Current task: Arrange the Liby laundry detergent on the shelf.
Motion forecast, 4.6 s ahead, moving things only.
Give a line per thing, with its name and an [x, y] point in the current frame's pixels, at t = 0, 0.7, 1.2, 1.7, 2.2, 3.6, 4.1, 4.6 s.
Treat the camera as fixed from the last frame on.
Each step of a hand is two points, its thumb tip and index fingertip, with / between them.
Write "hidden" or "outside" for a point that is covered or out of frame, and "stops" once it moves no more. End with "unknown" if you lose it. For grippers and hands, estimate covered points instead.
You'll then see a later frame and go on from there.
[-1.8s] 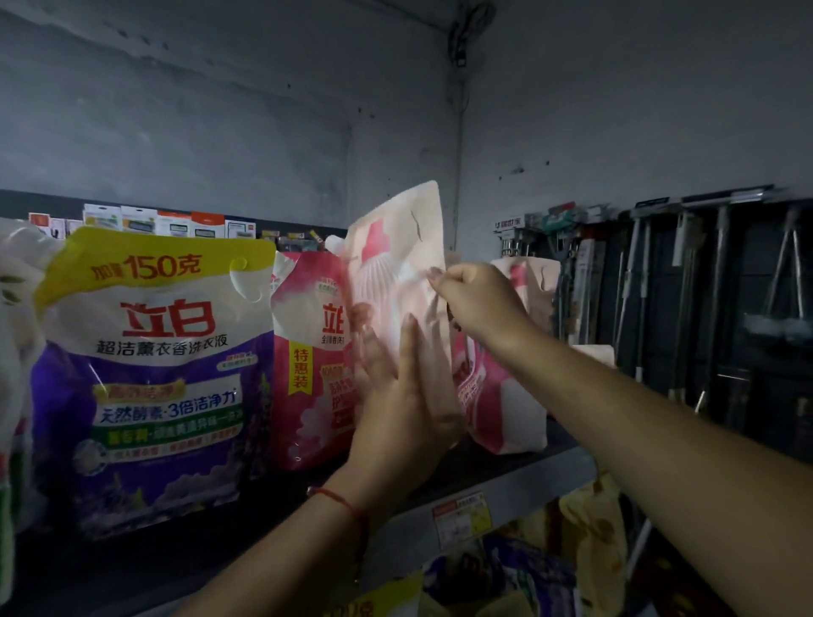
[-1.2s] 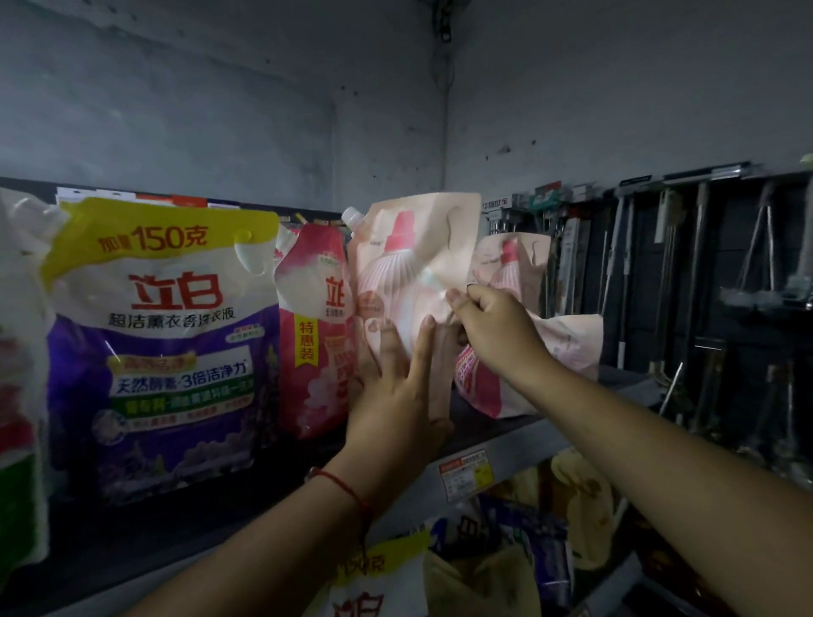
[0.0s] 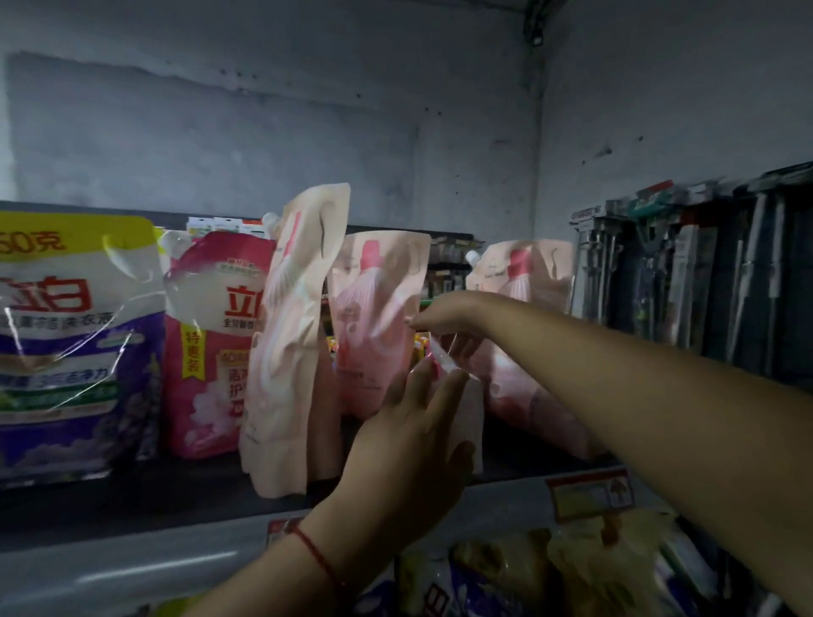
bright pink Liby pouch: [451, 401] [461, 381] [493, 310] [483, 328] [476, 346] stops
pale pink detergent pouch: [546, 407] [546, 407] [546, 407] [546, 407] [546, 407] [546, 407] [549, 383] [562, 378]
left hand: [475, 440]/[471, 362] [476, 354]/[474, 344] [512, 406]/[531, 328] [496, 449]/[518, 371] [531, 538]/[513, 432] [643, 528]/[604, 431] [640, 435]/[596, 382] [665, 444]/[627, 385]
right hand: [403, 316]/[429, 340] [449, 299]/[447, 303] [519, 288]/[510, 284] [514, 359]/[499, 342] [562, 499]/[554, 424] [629, 422]/[609, 366] [524, 342]/[519, 339] [522, 333]/[515, 333]

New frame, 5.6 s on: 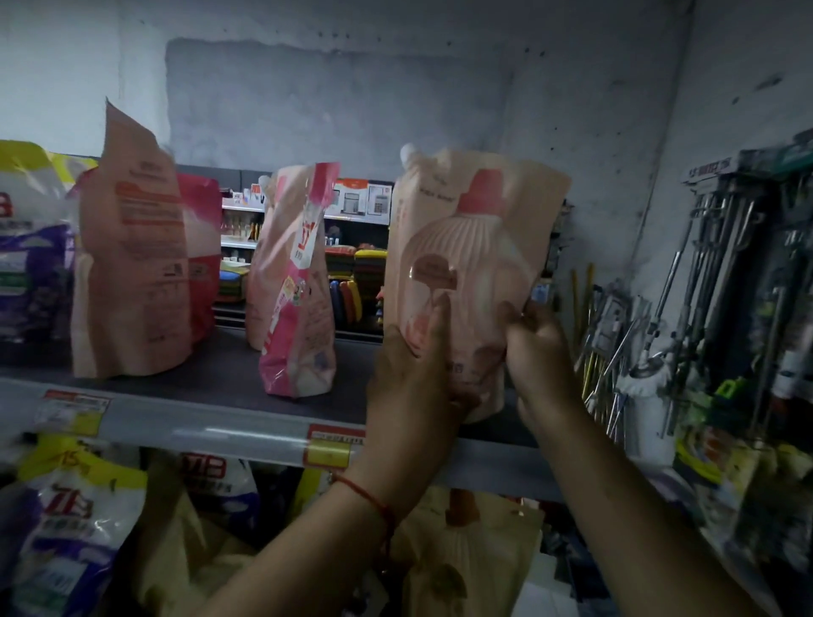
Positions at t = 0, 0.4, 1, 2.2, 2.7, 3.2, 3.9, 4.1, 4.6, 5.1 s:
pale pink detergent pouch: [467, 280] [463, 272] [463, 330] stops
purple and yellow Liby pouch: [344, 593] [344, 593] [344, 593] [311, 564] [323, 573] [368, 534] [359, 555] stops
left hand: [480, 396]/[443, 290] [457, 414]/[437, 332] outside/[286, 598] outside/[290, 584] outside outside/[314, 575] outside/[320, 594] outside outside outside
right hand: [499, 300]/[493, 300] [479, 348]/[503, 307] outside/[358, 574] [325, 538]/[340, 534] [337, 563]/[346, 567] [404, 608]/[393, 608] outside/[389, 609] outside outside outside/[166, 569]

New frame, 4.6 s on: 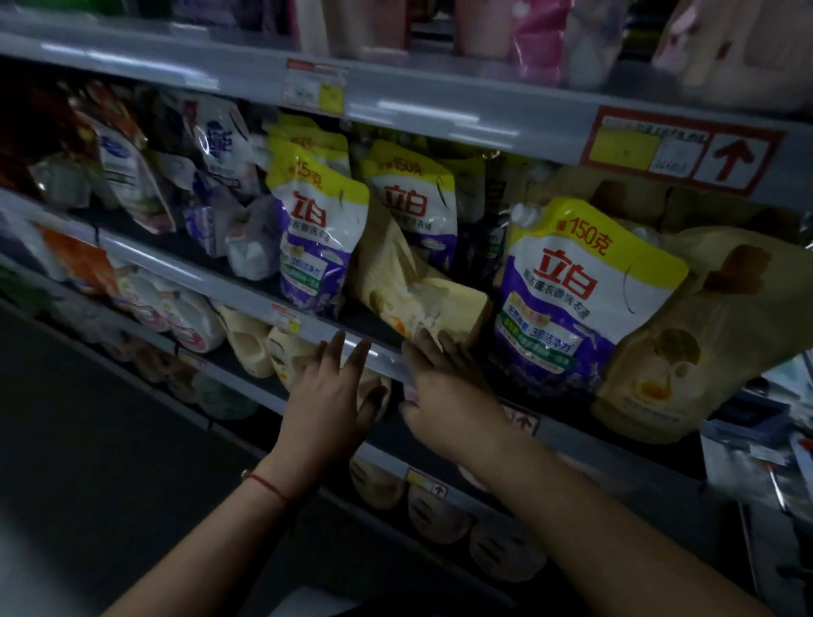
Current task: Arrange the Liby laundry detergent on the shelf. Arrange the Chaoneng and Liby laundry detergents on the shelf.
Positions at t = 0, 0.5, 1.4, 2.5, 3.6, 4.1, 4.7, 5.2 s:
cream yellow detergent pouch: [413, 290] [413, 290] [416, 290] [413, 251] [449, 246] [437, 262] stops
left hand: [380, 395]/[359, 342] [360, 361]/[353, 314] [394, 333]/[398, 332] [424, 280]/[412, 266] [431, 309]/[389, 254] [381, 348]/[369, 306] [271, 385]/[265, 349] [96, 371]/[110, 322]
right hand: [401, 391]/[403, 331] [376, 319]/[388, 282] [420, 279]/[406, 275] [431, 269]/[463, 221] [440, 299]/[455, 285] [408, 360]/[434, 309] [280, 409]/[295, 340] [111, 388]/[149, 317]

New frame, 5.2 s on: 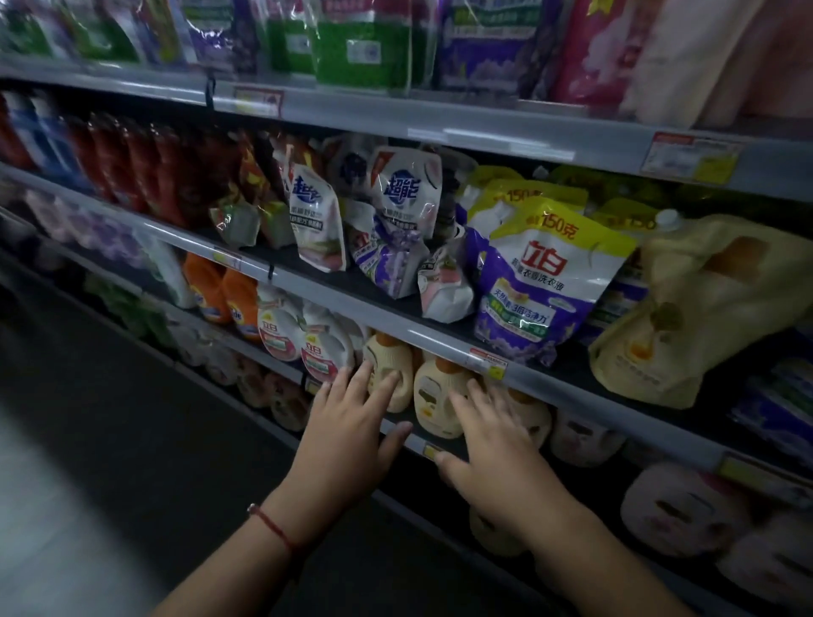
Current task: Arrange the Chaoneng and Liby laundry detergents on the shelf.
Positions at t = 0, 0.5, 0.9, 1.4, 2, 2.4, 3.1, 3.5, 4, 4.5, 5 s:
white and pink Chaoneng pouch: [445, 282] [445, 282] [445, 282] [439, 266] [426, 265] [427, 256] [447, 235] [447, 233] stops
purple and yellow Liby pouch: [385, 257] [385, 257] [385, 257] [385, 257] [385, 257] [385, 257] [385, 257] [385, 257] [385, 257] [385, 257] [376, 242]
left hand: [411, 423]/[395, 370] [401, 368]/[392, 332] [422, 328]/[414, 289] [434, 321]/[431, 280] [408, 277]/[416, 285] [408, 251]/[431, 281] [431, 272]/[434, 250] [438, 298]/[431, 254] [376, 296]/[378, 250] [340, 282]/[338, 243] [341, 287]/[342, 249]
right hand: [432, 442]/[450, 369] [418, 357]/[436, 302] [420, 305]/[437, 260] [424, 268]/[443, 267] [433, 252]/[444, 237] [426, 246]/[434, 246] [429, 280]/[432, 276] [437, 278]/[443, 261] [390, 285]/[406, 249] [354, 260]/[368, 234] [369, 252]/[377, 242]

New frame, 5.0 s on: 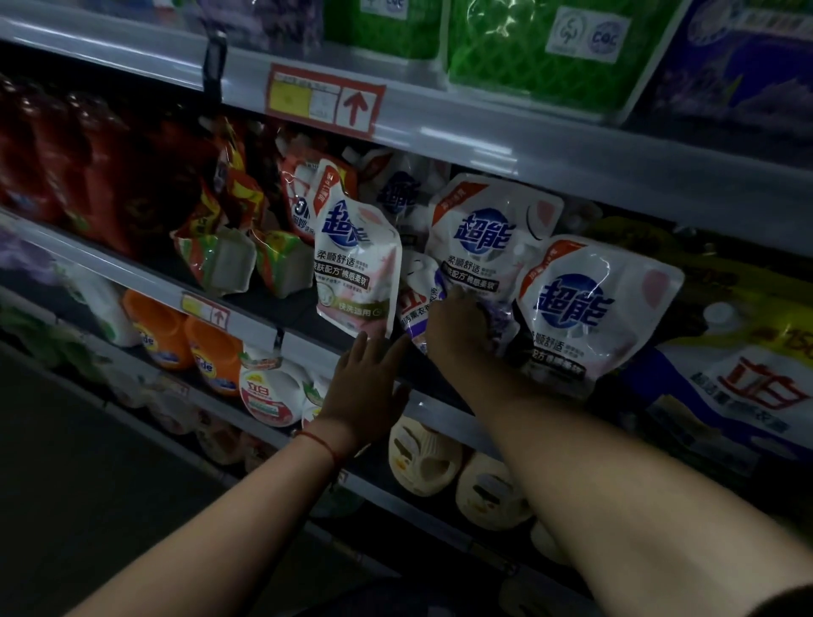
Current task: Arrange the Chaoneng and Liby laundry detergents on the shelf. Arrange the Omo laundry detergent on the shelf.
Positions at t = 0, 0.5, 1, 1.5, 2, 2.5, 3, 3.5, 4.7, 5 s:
purple and yellow Liby pouch: [438, 305] [439, 311] [441, 292] [441, 300] [472, 314] [474, 285] [481, 305] [481, 304] [459, 306] [459, 306]
left hand: [409, 387]/[407, 327] [439, 367]/[428, 313] [454, 346]/[446, 333] [455, 357]/[457, 354] [461, 386]/[458, 353] [452, 343]/[441, 294] [441, 358]/[431, 299] [438, 371]/[424, 317] [577, 581]/[540, 462] [356, 526]/[335, 429]
right hand: [439, 326]/[444, 307] [462, 303]/[460, 276] [464, 294]/[466, 260] [457, 319]/[477, 266] [476, 353]/[491, 324] [464, 332]/[479, 304] [451, 354]/[470, 327] [450, 367]/[463, 344] [621, 616]/[642, 497] [386, 551]/[417, 434]

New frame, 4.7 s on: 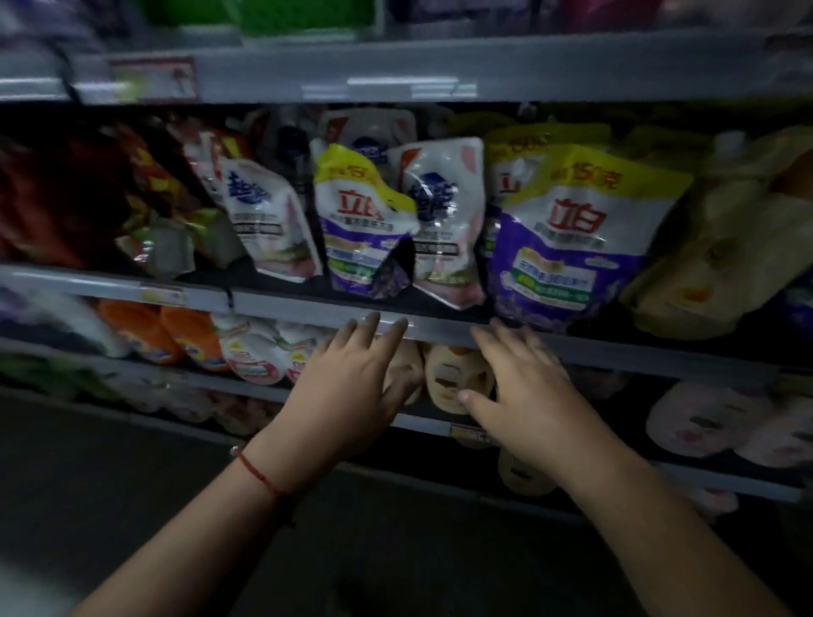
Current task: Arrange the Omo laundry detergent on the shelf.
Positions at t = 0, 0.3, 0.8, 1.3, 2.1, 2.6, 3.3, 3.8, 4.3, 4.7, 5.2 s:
red Omo pouch: [213, 232] [213, 232] [213, 232] [213, 232] [173, 202] [192, 218] [164, 208] [147, 221] [150, 202] [166, 202] [155, 201]
left hand: [423, 367]/[403, 308] [280, 377]/[260, 327] [101, 366]/[90, 320] [102, 340]/[99, 298] [168, 268]/[177, 234] [153, 272]/[155, 238] [142, 248]/[159, 247] [163, 264]/[172, 242] [164, 242]/[166, 211] [205, 261]/[170, 214] [149, 274]/[137, 237]
right hand: [455, 380]/[471, 309] [299, 383]/[311, 311] [127, 369]/[145, 308] [114, 335]/[137, 288] [160, 219]/[172, 201] [185, 221]/[202, 228] [178, 213]/[199, 221] [167, 246]/[164, 238] [163, 223]/[173, 223] [171, 244]/[192, 228] [125, 273]/[145, 234]

